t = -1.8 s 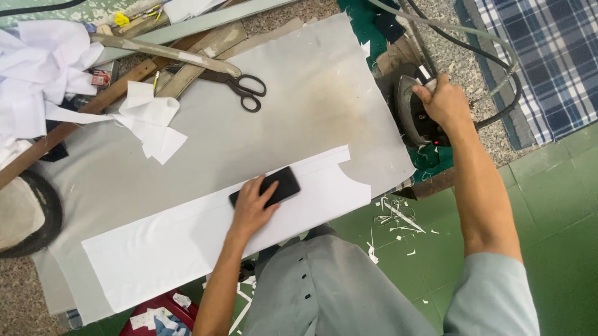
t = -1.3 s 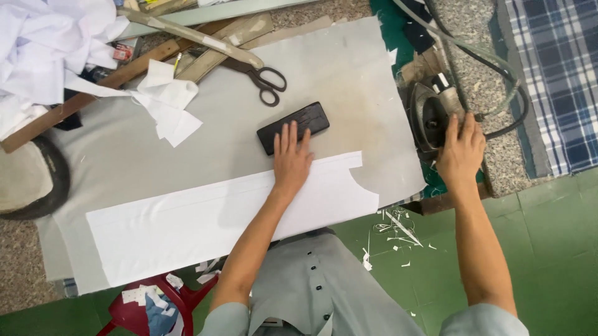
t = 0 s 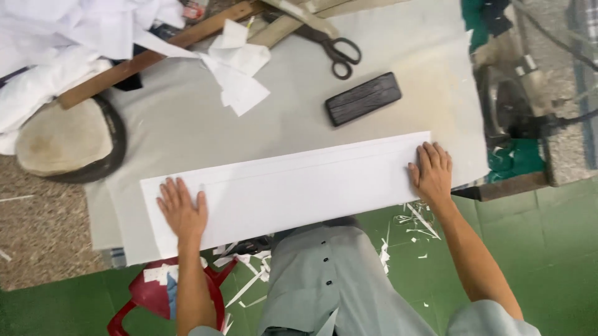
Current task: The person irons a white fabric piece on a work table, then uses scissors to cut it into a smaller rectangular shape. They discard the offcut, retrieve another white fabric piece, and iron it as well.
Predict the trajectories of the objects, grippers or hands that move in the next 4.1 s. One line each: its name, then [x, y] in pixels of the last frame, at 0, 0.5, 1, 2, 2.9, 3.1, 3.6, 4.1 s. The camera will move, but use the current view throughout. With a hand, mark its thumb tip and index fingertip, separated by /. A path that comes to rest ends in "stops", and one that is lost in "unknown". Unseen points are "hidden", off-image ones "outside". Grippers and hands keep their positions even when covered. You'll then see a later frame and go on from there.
steam iron: [512, 101] [512, 101] [512, 101] [512, 99] [407, 161] [403, 161] [450, 117] [449, 87]
black rectangular pressing block: [363, 99] [363, 99] [363, 99] [364, 99] [302, 172] [299, 172] [346, 160] [401, 143]
left hand: [203, 192]/[179, 177] [201, 191]/[176, 179] [200, 191]/[177, 180] [385, 114]/[377, 79] [321, 181]/[311, 154] [314, 184]/[305, 154] [357, 173]/[354, 145] [410, 156]/[412, 128]
right hand: [409, 164]/[419, 147] [421, 158]/[427, 139] [420, 158]/[425, 138] [520, 126]/[534, 107] [396, 163]/[398, 140] [387, 161]/[397, 149] [444, 103]/[457, 98] [437, 71]/[454, 52]

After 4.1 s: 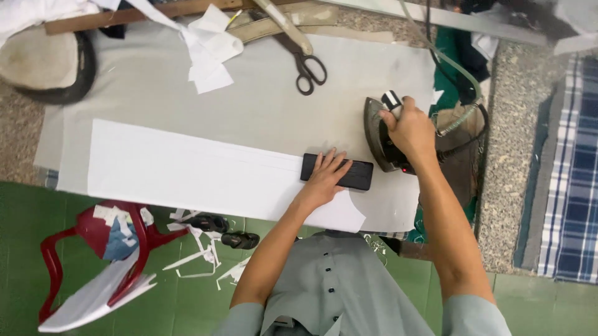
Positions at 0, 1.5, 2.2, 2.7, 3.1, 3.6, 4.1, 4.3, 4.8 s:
steam iron: [394, 135] [385, 112] stops
black rectangular pressing block: [336, 172] [174, 102] stops
long narrow white interfacing strip: [215, 37] [224, 36] [343, 247] [394, 304] [374, 302] [309, 265] [214, 174] [204, 160] [199, 147]
left hand: [343, 187]/[352, 161] [215, 33]/[209, 31] [341, 248]/[342, 251] [398, 297]/[388, 299] [363, 282]/[364, 280] [245, 231]/[243, 232] [105, 145]/[106, 145] [94, 142]/[90, 136] [56, 127]/[60, 120]
right hand: [381, 115]/[405, 104] [342, 169]/[361, 160] [329, 276]/[340, 276] [387, 324]/[377, 321] [385, 329]/[387, 329] [355, 306]/[361, 286] [313, 196]/[318, 189] [308, 181]/[314, 176] [331, 168]/[324, 168]

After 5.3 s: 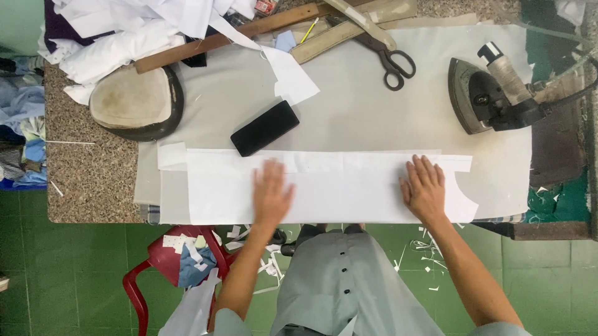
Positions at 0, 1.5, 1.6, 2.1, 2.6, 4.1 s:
long narrow white interfacing strip: [304, 162] [306, 160] [306, 160] [293, 161] [292, 161] [324, 160]
left hand: [293, 183]/[284, 164] [332, 186]/[323, 162] [338, 187]/[328, 163] [391, 171]/[392, 174] [387, 183]/[384, 173] [377, 187]/[368, 164]
right hand: [402, 177]/[407, 162] [470, 165]/[483, 157] [439, 163]/[450, 156] [407, 185]/[406, 185] [399, 188]/[400, 184] [532, 173]/[568, 170]

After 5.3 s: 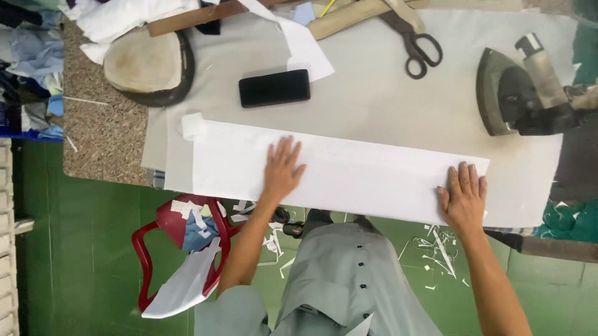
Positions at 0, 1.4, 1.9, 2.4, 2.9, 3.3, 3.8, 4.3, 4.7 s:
steam iron: [521, 93] [516, 92] [517, 112] [529, 116] [520, 118] [526, 126] [506, 167] [509, 167] [502, 168]
left hand: [307, 163]/[302, 142] [330, 182]/[325, 158] [475, 197]/[469, 173] [484, 199]/[470, 168] [480, 199]/[469, 169] [445, 195]/[431, 168] [474, 289]/[498, 278] [437, 195]/[425, 168] [439, 188]/[430, 162]
right hand: [439, 186]/[452, 167] [525, 86]/[548, 53] [528, 109]/[538, 74] [542, 142]/[562, 115] [558, 145]/[558, 109] [522, 125]/[530, 99] [504, 176]/[510, 150] [504, 176]/[509, 150] [498, 180]/[503, 154]

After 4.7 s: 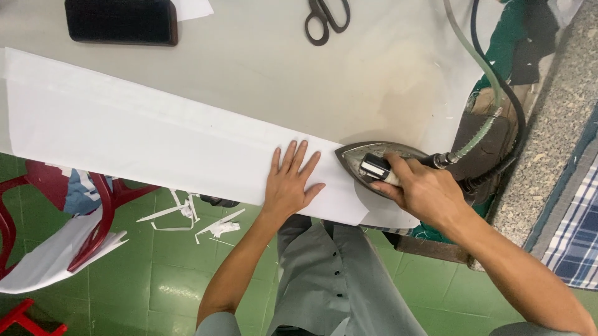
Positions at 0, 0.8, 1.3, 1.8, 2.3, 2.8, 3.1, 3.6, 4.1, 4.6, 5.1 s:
steam iron: [385, 171] [369, 165] [323, 152] [292, 140] [294, 144] [294, 144] [293, 144] [269, 135] [192, 111] stops
left hand: [326, 183]/[320, 152] [246, 149]/[229, 119] [246, 149]/[229, 117] [147, 115]/[119, 97] [214, 124]/[210, 127] [131, 127]/[114, 112] [165, 129]/[147, 99] [169, 127]/[151, 93] [130, 110]/[110, 80] [99, 108]/[71, 77] [113, 108]/[95, 76]
right hand: [376, 185]/[388, 156] [358, 180]/[371, 156] [308, 171]/[323, 143] [277, 157]/[288, 132] [322, 176]/[311, 155] [338, 177]/[315, 153] [291, 162]/[292, 129] [262, 149]/[275, 127] [177, 125]/[197, 105] [178, 126]/[192, 99] [179, 130]/[193, 102]

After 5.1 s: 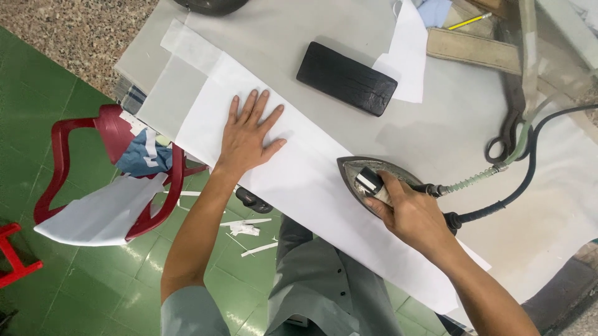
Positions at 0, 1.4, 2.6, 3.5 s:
steam iron: [384, 188] [332, 144] [263, 93] [449, 237]
left hand: [286, 139]/[284, 107] [237, 100]/[223, 66] [213, 92]/[183, 58] [351, 103]/[376, 65]
right hand: [368, 201]/[381, 176] [312, 151]/[329, 129] [234, 84]/[260, 78] [429, 238]/[452, 235]

